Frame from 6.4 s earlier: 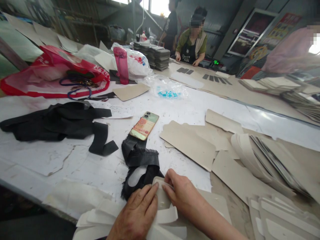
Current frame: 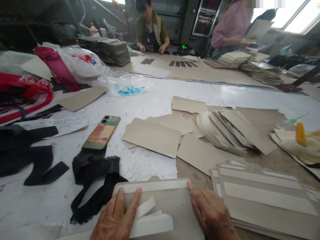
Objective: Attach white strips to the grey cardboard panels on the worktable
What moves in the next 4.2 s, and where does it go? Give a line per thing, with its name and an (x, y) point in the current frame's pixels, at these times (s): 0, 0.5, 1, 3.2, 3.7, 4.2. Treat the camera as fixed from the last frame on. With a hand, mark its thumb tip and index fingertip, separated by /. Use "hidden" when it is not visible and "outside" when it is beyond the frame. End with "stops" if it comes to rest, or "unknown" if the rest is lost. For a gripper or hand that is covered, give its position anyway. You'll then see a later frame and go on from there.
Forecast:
bunch of white strips: (142, 222) (134, 226) (139, 225) hidden hidden outside
narrow white strip: (154, 186) (153, 194) stops
small grey cardboard piece: (151, 137) (151, 137) (148, 134) (143, 135) stops
right hand: (194, 197)/(189, 183) (158, 163)/(159, 149) (164, 155)/(165, 140) (181, 176)/(180, 178) (210, 131)/(214, 135) (205, 182)/(202, 182)

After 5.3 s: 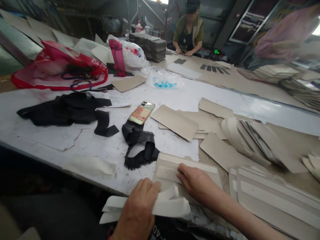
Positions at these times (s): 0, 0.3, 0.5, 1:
left hand: (148, 196)/(162, 184) (159, 192)/(166, 181) (158, 191)/(166, 180) (160, 193)/(166, 180)

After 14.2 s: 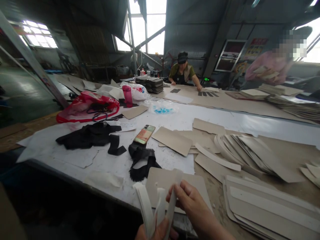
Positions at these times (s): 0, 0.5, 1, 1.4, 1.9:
bunch of white strips: hidden (135, 203) (134, 194) stops
narrow white strip: (173, 200) (172, 175) stops
right hand: (174, 181)/(172, 192) (167, 173)/(168, 177) (160, 171)/(162, 174) stops

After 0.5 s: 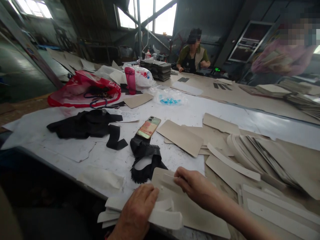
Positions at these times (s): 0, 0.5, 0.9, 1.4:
bunch of white strips: (138, 213) (136, 201) stops
left hand: (146, 201)/(159, 191) (153, 188)/(159, 183) (151, 190)/(159, 182) (150, 190)/(159, 182)
right hand: (176, 179)/(178, 184) (166, 173)/(168, 177) stops

